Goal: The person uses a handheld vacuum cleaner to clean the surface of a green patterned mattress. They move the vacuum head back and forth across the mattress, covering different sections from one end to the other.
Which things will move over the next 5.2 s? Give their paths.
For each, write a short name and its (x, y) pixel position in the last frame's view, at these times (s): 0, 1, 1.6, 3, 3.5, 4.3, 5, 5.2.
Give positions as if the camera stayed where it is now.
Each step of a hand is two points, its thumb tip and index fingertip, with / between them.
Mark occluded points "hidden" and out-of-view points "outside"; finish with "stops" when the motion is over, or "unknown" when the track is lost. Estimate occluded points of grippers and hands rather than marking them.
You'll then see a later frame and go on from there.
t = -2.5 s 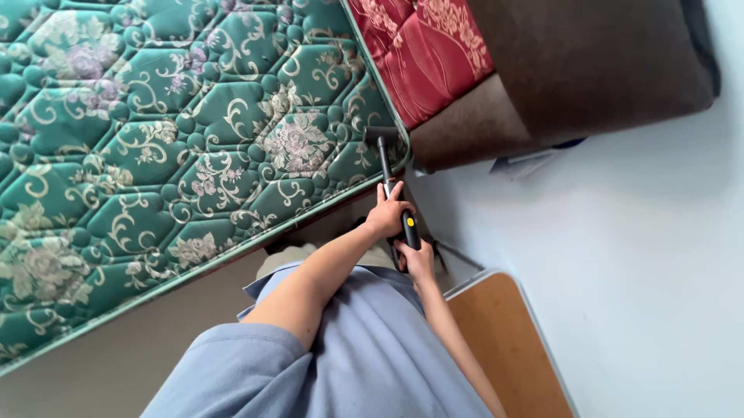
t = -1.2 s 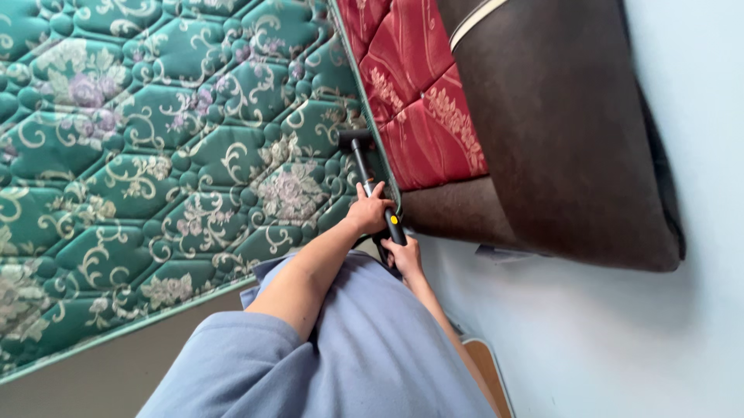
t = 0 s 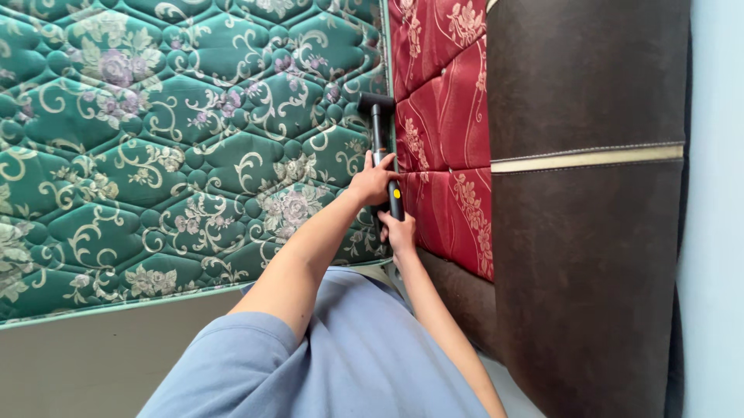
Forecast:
black handheld vacuum cleaner: (381, 166) (321, 147) (333, 194) (294, 138) (310, 178) (309, 144) (326, 157) (320, 138)
left hand: (391, 193)/(400, 182) (352, 168)/(346, 156) (363, 221)/(357, 209) (326, 165)/(321, 150) (343, 205)/(334, 191) (342, 172)/(337, 158) (351, 186)/(350, 177) (345, 162)/(346, 150)
right hand: (380, 213)/(385, 219) (339, 198)/(345, 201) (356, 254)/(363, 257) (310, 189)/(316, 194) (336, 236)/(343, 239) (327, 196)/(334, 201) (327, 204)/(332, 208) (318, 179)/(319, 178)

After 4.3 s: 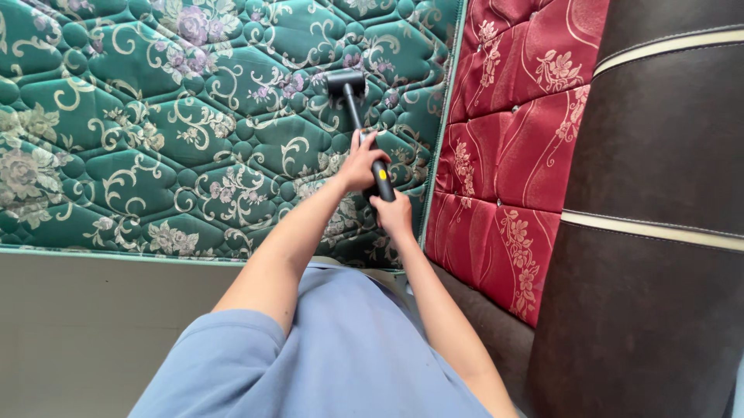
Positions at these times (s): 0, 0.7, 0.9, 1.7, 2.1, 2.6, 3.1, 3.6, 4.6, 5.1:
black handheld vacuum cleaner: (366, 143) (379, 159) (382, 140) (390, 156) (387, 166) (388, 164) (385, 191) (394, 138) (406, 149) (404, 192)
left hand: (388, 177)/(387, 163) (392, 192)/(394, 184) (394, 168)/(397, 157) (396, 176)/(390, 146) (394, 193)/(387, 157) (389, 184)/(389, 154) (391, 220)/(384, 184) (395, 169)/(390, 134) (411, 169)/(402, 134) (407, 221)/(403, 182)
right hand: (373, 197)/(378, 204) (374, 205)/(376, 210) (378, 181)/(378, 180) (388, 192)/(393, 175) (380, 208)/(386, 192) (384, 206)/(386, 178) (384, 250)/(378, 221) (388, 191)/(383, 164) (407, 195)/(427, 170) (395, 240)/(402, 223)

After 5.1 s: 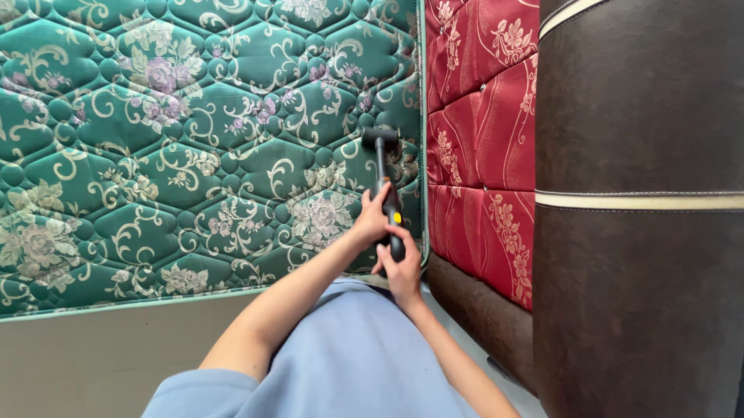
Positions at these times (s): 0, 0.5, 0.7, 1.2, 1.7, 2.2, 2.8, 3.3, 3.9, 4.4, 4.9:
black handheld vacuum cleaner: (387, 195) (389, 181) (394, 208) (402, 137) (405, 191) (398, 234) (362, 268) (332, 307) (302, 282) (264, 237) (255, 227)
left hand: (400, 222)/(389, 184) (399, 203)/(389, 169) (407, 232)/(396, 195) (415, 161)/(403, 128) (416, 221)/(403, 183) (407, 257)/(398, 217) (377, 280)/(368, 244) (350, 308)/(335, 274) (322, 284)/(309, 252) (285, 250)/(279, 215) (282, 231)/(269, 200)
right hand: (380, 247)/(385, 228) (378, 230)/(396, 201) (386, 264)/(404, 232) (405, 177)/(420, 157) (400, 245)/(414, 219) (385, 290)/(401, 262) (357, 335)/(373, 300) (326, 386)/(335, 348) (291, 358)/(301, 319) (235, 305)/(254, 267) (227, 291)/(249, 250)

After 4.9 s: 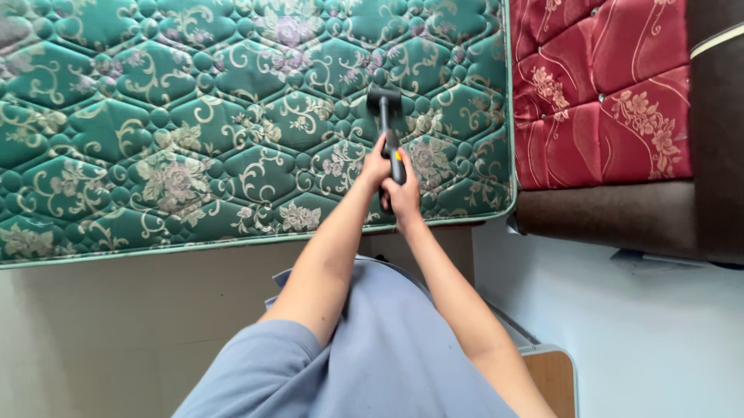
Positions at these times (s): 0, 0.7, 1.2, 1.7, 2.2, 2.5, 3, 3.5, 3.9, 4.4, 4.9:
black handheld vacuum cleaner: (389, 139) (379, 203) (364, 188) (340, 138) (337, 187) (329, 144) (324, 191) (313, 138) (313, 190) (301, 137) (306, 192)
left hand: (401, 153)/(386, 128) (388, 216)/(368, 189) (379, 206)/(357, 177) (356, 159)/(350, 134) (354, 216)/(346, 187) (347, 169)/(338, 143) (341, 219)/(333, 190) (335, 163)/(324, 138) (334, 215)/(323, 186) (323, 162)/(312, 136) (329, 208)/(317, 182)
right hand: (383, 182)/(397, 148) (382, 259)/(387, 222) (367, 242)/(372, 204) (330, 182)/(343, 149) (334, 241)/(342, 205) (326, 195)/(335, 159) (322, 247)/(332, 208) (313, 192)/(321, 154) (315, 247)/(321, 208) (296, 191)/(299, 151) (310, 253)/(311, 213)

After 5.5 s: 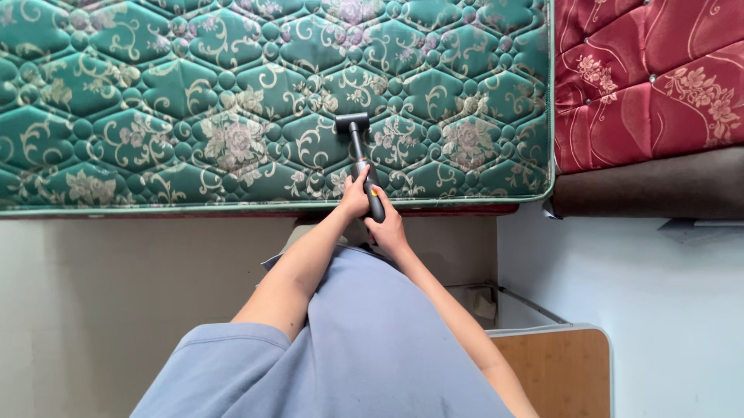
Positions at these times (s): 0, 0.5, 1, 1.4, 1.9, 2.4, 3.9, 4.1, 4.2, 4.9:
black handheld vacuum cleaner: (363, 170) (344, 130) (332, 124) (325, 141) (317, 125) (310, 126) (288, 183) (284, 173) (280, 164) (260, 110)
left hand: (377, 192)/(368, 164) (358, 155)/(352, 127) (347, 157)/(340, 129) (342, 173)/(336, 146) (335, 159)/(328, 130) (330, 158)/(322, 130) (308, 207)/(299, 176) (306, 200)/(297, 169) (302, 191)/(294, 161) (283, 147)/(275, 114)
right hand: (368, 221)/(374, 185) (335, 172)/(346, 138) (324, 170)/(334, 137) (317, 185)/(327, 153) (307, 172)/(319, 138) (304, 170)/(313, 135) (280, 240)/(289, 201) (277, 229)/(287, 191) (271, 218)/(283, 181) (245, 161)/(261, 127)

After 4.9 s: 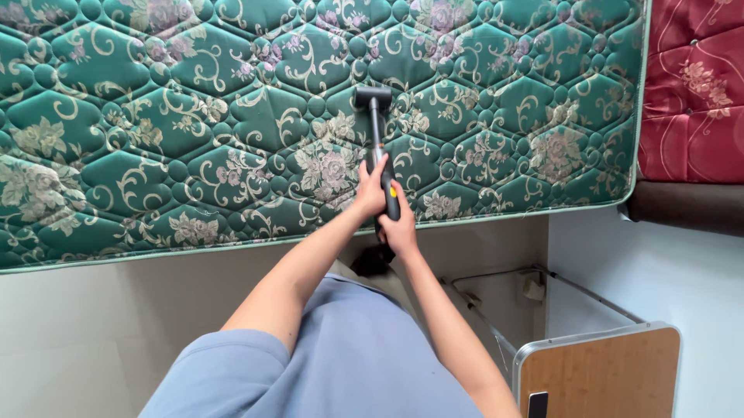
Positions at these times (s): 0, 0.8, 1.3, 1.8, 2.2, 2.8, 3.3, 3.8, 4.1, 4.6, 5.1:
black handheld vacuum cleaner: (380, 157) (372, 145) (372, 194) (362, 154) (364, 204) (349, 148) (350, 211) (336, 156) (336, 195) (326, 163) (323, 198)
left hand: (394, 186)/(385, 153) (390, 168)/(376, 137) (389, 218)/(375, 187) (378, 176)/(365, 145) (383, 230)/(370, 196) (373, 168)/(354, 140) (369, 234)/(357, 203) (357, 172)/(343, 144) (359, 216)/(342, 184) (348, 179)/(332, 151) (347, 212)/(328, 180)
right hand: (382, 220)/(393, 181) (379, 199)/(393, 162) (377, 243)/(390, 216) (361, 205)/(371, 173) (371, 261)/(377, 229) (352, 198)/(359, 165) (358, 272)/(364, 239) (341, 210)/(347, 177) (343, 256)/(351, 223) (332, 217)/(336, 185) (328, 260)/(330, 227)

